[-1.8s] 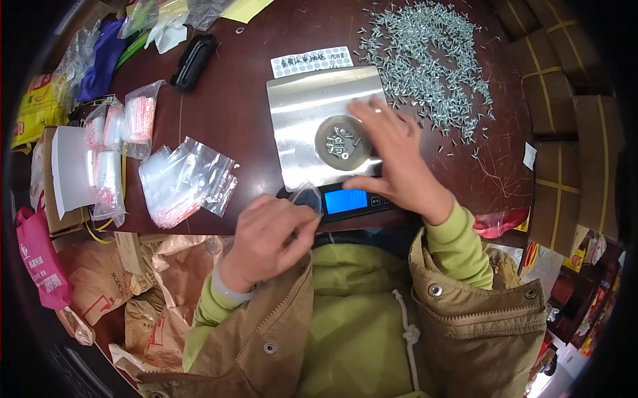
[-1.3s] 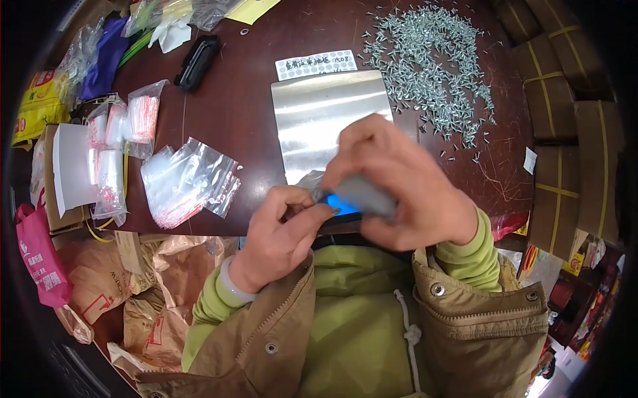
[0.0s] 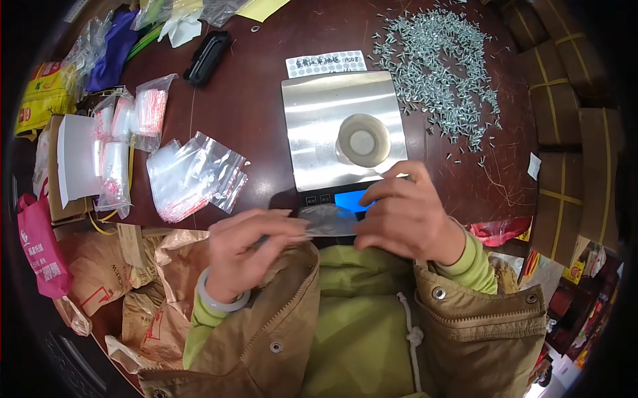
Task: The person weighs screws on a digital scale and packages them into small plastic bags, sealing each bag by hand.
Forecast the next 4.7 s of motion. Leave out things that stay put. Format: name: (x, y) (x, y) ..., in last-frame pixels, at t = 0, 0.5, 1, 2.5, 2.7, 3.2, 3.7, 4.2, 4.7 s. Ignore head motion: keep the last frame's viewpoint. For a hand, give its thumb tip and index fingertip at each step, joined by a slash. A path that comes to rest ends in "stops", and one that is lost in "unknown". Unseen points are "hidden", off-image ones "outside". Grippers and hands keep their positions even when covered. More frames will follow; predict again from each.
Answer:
stack of empty clear zip bags: (194, 176) (194, 176) (210, 167) (217, 158) stops
handful of silver screws: hidden (437, 75) (451, 70) (411, 111) (406, 118) (465, 104) (458, 116) (448, 120) (439, 125)
left hand: (290, 233)/(297, 228) (183, 227)/(179, 208) (253, 159)/(215, 131) (271, 180)/(273, 169) (272, 181)/(272, 172) (269, 182)/(270, 169) (300, 168)/(304, 156) (369, 143)/(372, 139) (414, 139)/(418, 130)
right hand: (354, 243)/(369, 230) (407, 95)/(416, 66) (444, 65)/(443, 74) (383, 104)/(369, 119) (375, 112)/(362, 126) (468, 67)/(469, 95) (455, 72)/(466, 103) (456, 87)/(470, 122) (447, 103)/(445, 100)

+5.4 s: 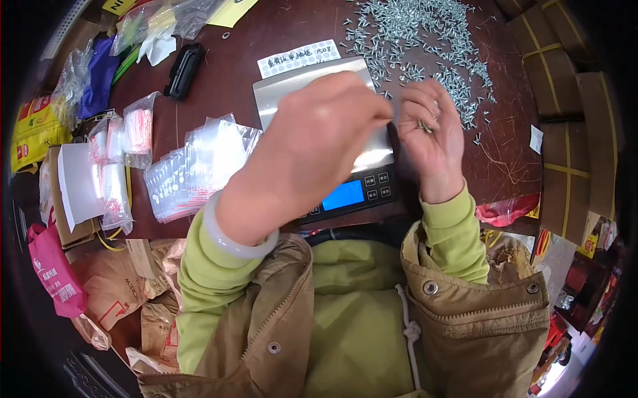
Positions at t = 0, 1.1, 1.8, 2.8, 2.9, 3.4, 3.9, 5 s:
small translucent plastic cup: (333, 134) (333, 134) (333, 134) (333, 134) (333, 134) (333, 134) (336, 132) (344, 120)
small clear zip bag: hidden hidden (241, 147) (322, 229) (324, 226) (319, 205) (264, 179) (274, 152)
handful of silver screws: (425, 125) (408, 122) (455, 149) hidden hidden hidden hidden hidden
left hand: (376, 123)/(384, 112) (405, 146)/(428, 125) (259, 184)/(259, 165) (319, 236)/(315, 213) (326, 230)/(321, 204) (296, 215)/(274, 225) (271, 215)/(246, 219) (278, 180)/(276, 169)
right hand: (438, 78)/(443, 91) (417, 89)/(411, 96) (457, 105)/(456, 125) (353, 167)/(337, 196) (351, 180)/(335, 201) (370, 144)/(349, 148) (355, 129)/(343, 101) (368, 105)/(360, 92)

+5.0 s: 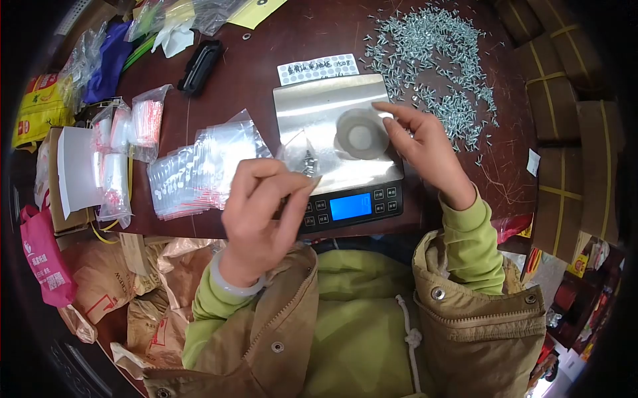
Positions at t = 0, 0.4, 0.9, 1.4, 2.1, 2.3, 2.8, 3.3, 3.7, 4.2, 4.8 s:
small clear zip bag: (301, 159) (292, 164) (329, 217) (353, 242) (213, 270) hidden hidden hidden hidden hidden hidden
small clear zip bag: hidden hidden hidden hidden hidden hidden hidden hidden hidden (247, 142) (280, 175)
handful of silver screws: hidden (380, 123) hidden hidden (478, 174) (471, 174) (451, 173) (426, 173) (450, 166) hidden hidden
left hand: (301, 188)/(303, 177) (296, 194)/(294, 185) (309, 236)/(307, 225) (343, 262)/(348, 250) (209, 294)/(198, 282) (245, 255)/(239, 234) (368, 149)/(376, 146) (425, 166)/(443, 154) (342, 150)/(341, 141) (252, 174)/(258, 163) (255, 178)/(269, 166)
right hand: (386, 122)/(378, 109) (356, 121)/(360, 119) (370, 209)/(369, 199) (354, 265)/(365, 257) (486, 139)/(491, 141) (465, 138)/(472, 157) (453, 136)/(464, 166) (433, 133)/(413, 121) (453, 131)/(452, 134) (451, 119)/(428, 128) (403, 132)/(368, 127)

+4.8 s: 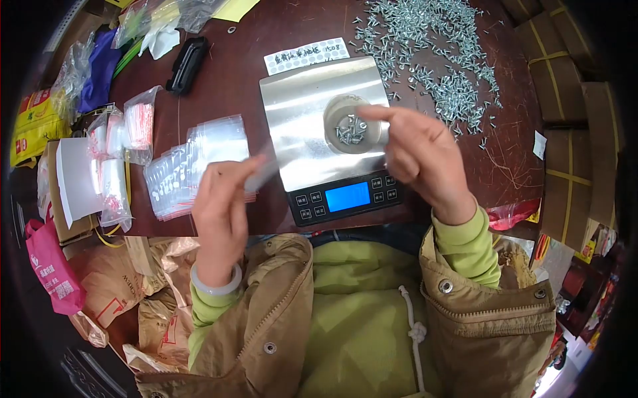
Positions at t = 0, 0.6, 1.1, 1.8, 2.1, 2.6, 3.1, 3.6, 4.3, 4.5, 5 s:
small translucent plastic cup: (351, 124) (351, 124) (351, 124) (352, 123) (348, 123) (348, 143) (350, 124) stops
small clear zip bag: (267, 169) (343, 205) (337, 190) (254, 194) (301, 172) (328, 173) (282, 173) (289, 176) (295, 199) (300, 200) (305, 204)
handful of silver screws: hidden (392, 189) (402, 166) hidden hidden hidden hidden hidden hidden hidden (397, 143)
left hand: (242, 174)/(255, 161) (344, 227)/(346, 226) (328, 202)/(296, 224) (240, 207)/(217, 232) (298, 201)/(291, 197) (341, 189)/(348, 180) (293, 198)/(287, 189) (288, 207)/(284, 204) (276, 223)/(269, 216) (280, 226)/(274, 217) (289, 226)/(281, 220)
right hand: (394, 115)/(357, 112) (344, 193)/(336, 186) (368, 153)/(363, 167) (379, 130)/(377, 106) (376, 111)/(360, 91) (381, 159)/(348, 129) (381, 96)/(374, 88) (362, 92)/(358, 90) (433, 112)/(418, 106) (404, 101)/(376, 107) (387, 96)/(347, 101)

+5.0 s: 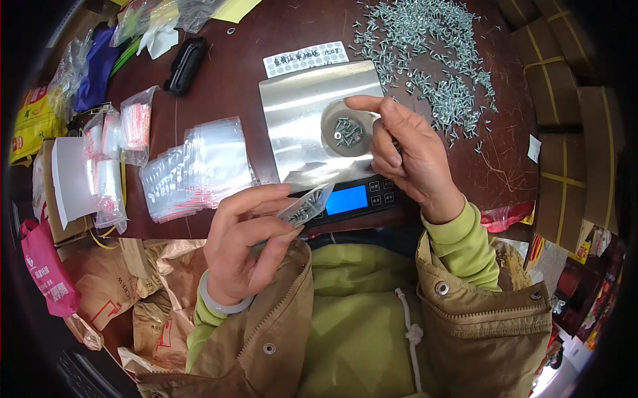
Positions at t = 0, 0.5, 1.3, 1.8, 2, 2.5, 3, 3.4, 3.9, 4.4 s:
small clear zip bag: (306, 207) (331, 242) (344, 254) (257, 268) hidden hidden hidden hidden hidden hidden
small clear zip bag: hidden hidden hidden hidden hidden (223, 157) (245, 192) (333, 224) (305, 187) (318, 183)
handful of silver screws: (397, 147) hidden hidden (432, 178) (423, 161) (425, 166) (427, 171) hidden hidden hidden
left hand: (290, 230)/(283, 223) (308, 263)/(307, 255) (320, 264)/(322, 257) (226, 278)/(221, 274) (196, 290)/(194, 284) (237, 193)/(242, 184) (222, 201)/(226, 197) (339, 230)/(331, 218) (307, 220)/(283, 227) (326, 207)/(325, 198)
right hand: (388, 101)/(348, 105) (360, 241)/(353, 227) (357, 265)/(367, 254) (434, 147)/(408, 137) (418, 126)/(390, 124) (397, 113)/(361, 107) (420, 132)/(384, 125) (338, 205)/(331, 209) (388, 123)/(390, 103) (378, 111)/(359, 100)

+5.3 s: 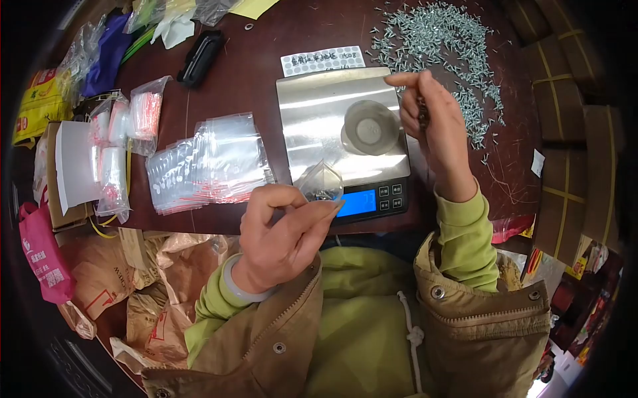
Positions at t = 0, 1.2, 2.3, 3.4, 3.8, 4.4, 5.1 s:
small translucent plastic cup: (370, 127) (370, 127) (370, 127) (370, 127) (370, 127) (370, 127) (357, 187)
small clear zip bag: (320, 185) (363, 259) (200, 267) hidden hidden hidden hidden
small clear zip bag: hidden hidden (231, 155) (249, 181) (328, 248) (335, 251) (313, 197)
left hand: (327, 209)/(332, 202) (352, 276)/(360, 265) (188, 275)/(190, 267) (240, 188)/(233, 176) (319, 240)/(321, 238) (327, 282)/(303, 282) (328, 225)/(327, 216)
right hand: (421, 74)/(386, 84) (362, 275)/(377, 269) (383, 131)/(388, 126) (354, 206)/(346, 183) (339, 240)/(346, 233) (381, 221)/(386, 217) (371, 201)/(340, 168)

